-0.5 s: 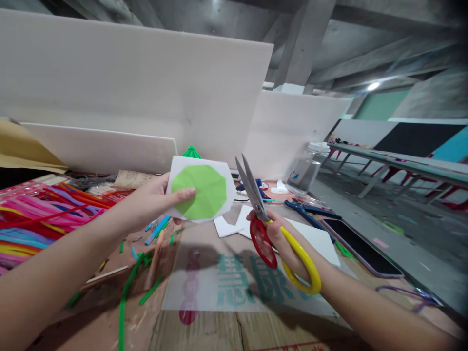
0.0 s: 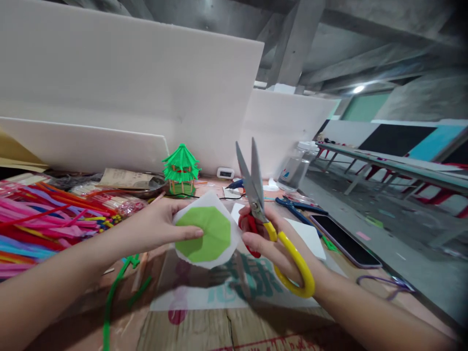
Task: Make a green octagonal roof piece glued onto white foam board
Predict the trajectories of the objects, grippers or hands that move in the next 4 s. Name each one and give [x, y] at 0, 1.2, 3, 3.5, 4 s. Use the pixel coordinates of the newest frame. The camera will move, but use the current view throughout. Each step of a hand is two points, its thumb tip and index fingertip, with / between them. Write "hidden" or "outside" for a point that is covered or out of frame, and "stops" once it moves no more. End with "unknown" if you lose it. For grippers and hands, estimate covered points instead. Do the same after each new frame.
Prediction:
white foam piece with green paper octagon: [205, 232] [200, 209] [183, 238] [187, 240] [184, 245]
scissors with red and yellow handles: [263, 220] [253, 224] [219, 261] stops
small white foam board sheet: [301, 237] [301, 237] [232, 141] [109, 146] [134, 160]
left hand: [206, 231]/[211, 221] [194, 194]/[195, 196] [182, 227]/[185, 222] [187, 235]/[187, 227] [182, 233]/[181, 228]
right hand: [241, 233]/[242, 216] [253, 238]/[239, 230] [263, 152]/[272, 167] [127, 143]/[129, 135] [138, 146]/[134, 141]

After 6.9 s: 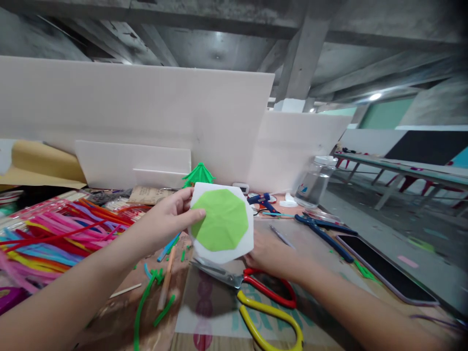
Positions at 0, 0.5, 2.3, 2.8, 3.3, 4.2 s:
white foam piece with green paper octagon: [222, 221] [218, 223] hidden [186, 175] [201, 191] [233, 247]
white foam scrap strip: [323, 290] [432, 334] [432, 334] hidden hidden hidden
right hand: [245, 254]/[233, 249] [382, 189]/[399, 170] [385, 282]/[371, 276] unknown

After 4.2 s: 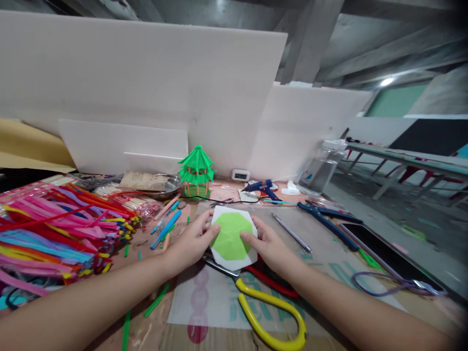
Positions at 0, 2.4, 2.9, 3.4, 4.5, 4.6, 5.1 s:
white foam piece with green paper octagon: [233, 236] [230, 239] [227, 246] [229, 231] stops
left hand: [227, 224]/[225, 218] [229, 227]/[227, 223] [225, 220]/[228, 227] stops
right hand: [237, 232]/[235, 221] [274, 223]/[269, 204] [239, 229]/[237, 230] [242, 224]/[236, 227] [240, 227]/[236, 230] stops

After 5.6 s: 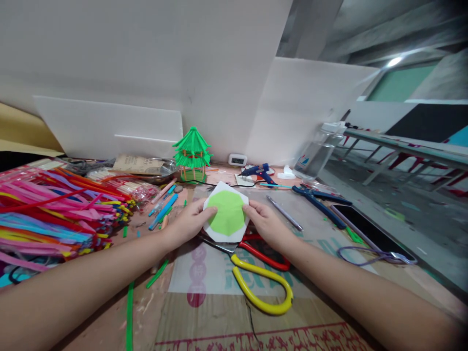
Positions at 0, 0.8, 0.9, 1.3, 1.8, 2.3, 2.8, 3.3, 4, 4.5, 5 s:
white foam piece with green paper octagon: [226, 213] [225, 213] [225, 213] [225, 213] [225, 213] [225, 215] [222, 229] [222, 228] [223, 214] [223, 212] [224, 209]
left hand: [223, 207]/[223, 209] [226, 209]/[224, 211] [226, 209]/[223, 211] [225, 209]/[223, 209] [223, 210]/[223, 210] [224, 206]/[223, 206] [226, 209]/[226, 214] [225, 213]/[224, 208] [225, 205]/[222, 200] [225, 208]/[221, 199] [222, 203]/[222, 196]
right hand: [237, 206]/[235, 212] [237, 207]/[238, 209] [236, 209]/[237, 209] [234, 212]/[236, 207] stops

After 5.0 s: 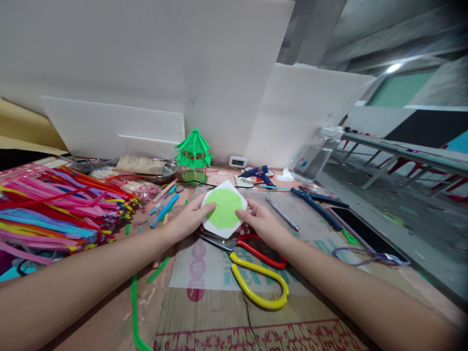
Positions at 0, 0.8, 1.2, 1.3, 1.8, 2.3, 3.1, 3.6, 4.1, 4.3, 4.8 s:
white foam piece with green paper octagon: [224, 209] [224, 209] [224, 209] [224, 210] [225, 207] [226, 205] [228, 206] [228, 203] [228, 201] [224, 197] [214, 157]
left hand: [223, 203]/[222, 197] [221, 213]/[221, 199] [219, 214]/[222, 200] [218, 211]/[222, 199] [219, 199]/[220, 200] [221, 199]/[219, 205] [224, 205]/[219, 208] [225, 206]/[220, 206] [226, 207]/[216, 218] [222, 199]/[218, 208] [206, 172]/[205, 172]
right hand: [233, 211]/[235, 209] [233, 213]/[235, 209] [232, 213]/[235, 209] [233, 210]/[235, 209] [239, 204]/[237, 208] [240, 202]/[240, 210] [241, 202]/[239, 210] [242, 199]/[241, 209] [239, 204]/[239, 211] [239, 206]/[238, 204] [254, 275]/[233, 247]

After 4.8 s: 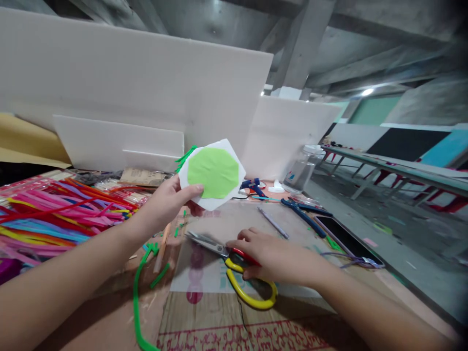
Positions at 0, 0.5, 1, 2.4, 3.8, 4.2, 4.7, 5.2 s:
white foam piece with green paper octagon: [212, 174] [212, 172] [207, 170] [209, 173] [216, 188] [220, 220] [220, 190] [210, 188]
scissors with red and yellow handles: [228, 255] [230, 253] [267, 197] [263, 206] [270, 202] [272, 204] [275, 203] [262, 207]
left hand: [205, 186]/[204, 186] [201, 178]/[203, 175] [199, 178]/[200, 168] [208, 185]/[205, 177] [212, 201]/[211, 191] [203, 216]/[206, 218] [203, 197]/[202, 193] [202, 180]/[202, 175]
right hand: [247, 278]/[228, 252] [238, 262]/[229, 252] [259, 206]/[252, 192] [265, 217]/[249, 206] [262, 206]/[254, 202] [260, 209]/[254, 201] [265, 207]/[257, 201] [262, 215]/[248, 210]

